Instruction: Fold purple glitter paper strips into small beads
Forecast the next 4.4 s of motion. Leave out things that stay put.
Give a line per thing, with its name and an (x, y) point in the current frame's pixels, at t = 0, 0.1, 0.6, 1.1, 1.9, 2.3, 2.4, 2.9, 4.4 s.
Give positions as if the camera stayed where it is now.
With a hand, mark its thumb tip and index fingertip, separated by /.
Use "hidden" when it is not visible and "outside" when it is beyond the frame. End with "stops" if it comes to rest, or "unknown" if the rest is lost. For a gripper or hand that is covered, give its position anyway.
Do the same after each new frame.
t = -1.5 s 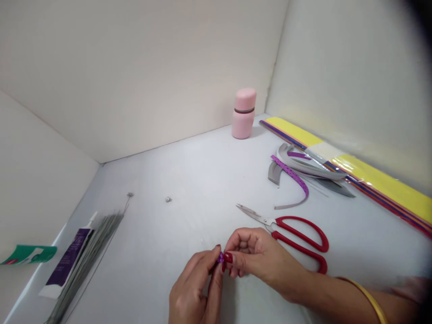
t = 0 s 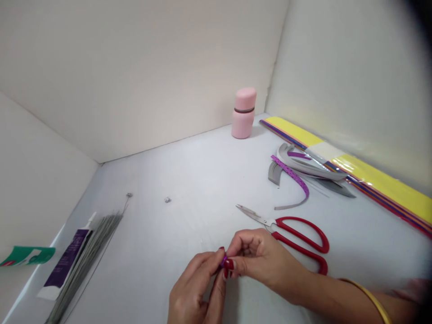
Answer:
right hand: (225, 269)/(231, 263) (225, 269)/(232, 263) (225, 265)/(231, 264) (227, 262)/(227, 269) (227, 264)/(229, 262) (227, 266)/(231, 263) (227, 266)/(232, 262) (226, 265)/(228, 266) (228, 260)/(222, 263)

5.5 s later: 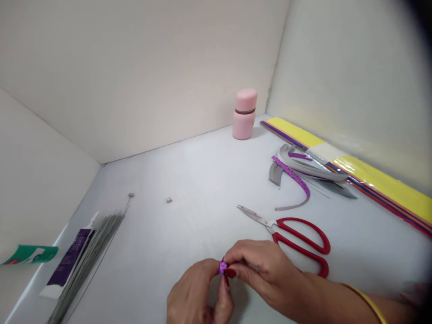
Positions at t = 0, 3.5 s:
right hand: (229, 264)/(222, 271) (235, 272)/(229, 275)

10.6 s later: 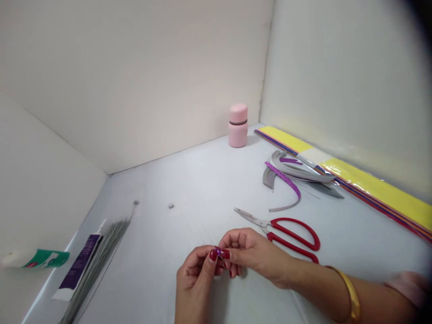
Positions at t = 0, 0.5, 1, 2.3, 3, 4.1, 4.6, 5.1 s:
bunch of purple glitter paper strips: (288, 180) (288, 180) (288, 180) (288, 180) (288, 180) (288, 180) (289, 181) (265, 215)
right hand: (221, 253)/(222, 258) (220, 248)/(220, 251) (226, 251)/(218, 256) (222, 256)/(217, 262) (219, 257)/(222, 256) (224, 264)/(215, 267) (292, 179)/(286, 178) (258, 212)/(264, 217)

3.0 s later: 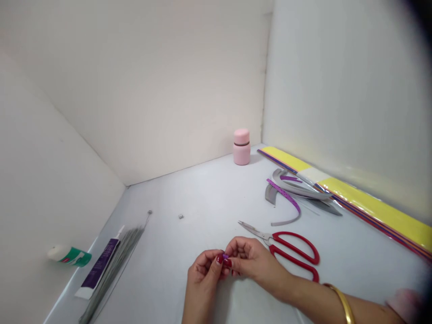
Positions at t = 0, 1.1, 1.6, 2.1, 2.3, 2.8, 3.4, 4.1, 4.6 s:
purple glitter paper bead: (225, 257) hidden hidden hidden hidden hidden hidden (127, 302) (127, 302)
bunch of purple glitter paper strips: (289, 198) (289, 198) (288, 197) (265, 228) (240, 249) (237, 252) (257, 222) (283, 208) (299, 198)
single purple glitter paper strip: hidden hidden hidden hidden hidden hidden (229, 263) (203, 244) (221, 269)
right hand: (224, 259)/(227, 261) (229, 269)/(220, 272) (289, 195)/(285, 194) (259, 222)/(264, 228) (239, 252)/(252, 253) (235, 254)/(242, 262) (254, 219)/(254, 230) unknown

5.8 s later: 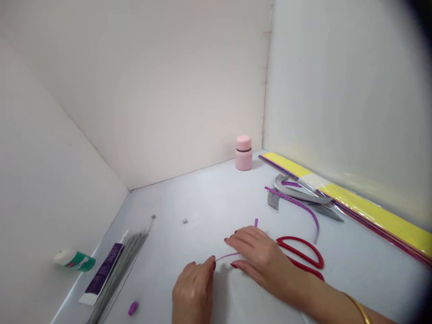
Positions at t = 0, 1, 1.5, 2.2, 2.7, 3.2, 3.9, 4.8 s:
single purple glitter paper strip: (231, 255) (229, 265) (227, 251) (234, 251) (239, 254) (233, 254) (229, 256) (233, 260)
left hand: (210, 267)/(216, 259) (216, 269)/(222, 259) (212, 269)/(216, 260) (221, 261)/(227, 256) (236, 265)/(234, 256) (227, 260)/(230, 257) (225, 262)/(232, 256) (238, 263)/(238, 261)
right hand: (235, 255)/(228, 247) (237, 262)/(235, 270) (245, 241)/(246, 251) (242, 249)/(241, 257) (249, 246)/(244, 257) (246, 254)/(242, 262) (233, 259)/(236, 267) (235, 257)/(237, 255)

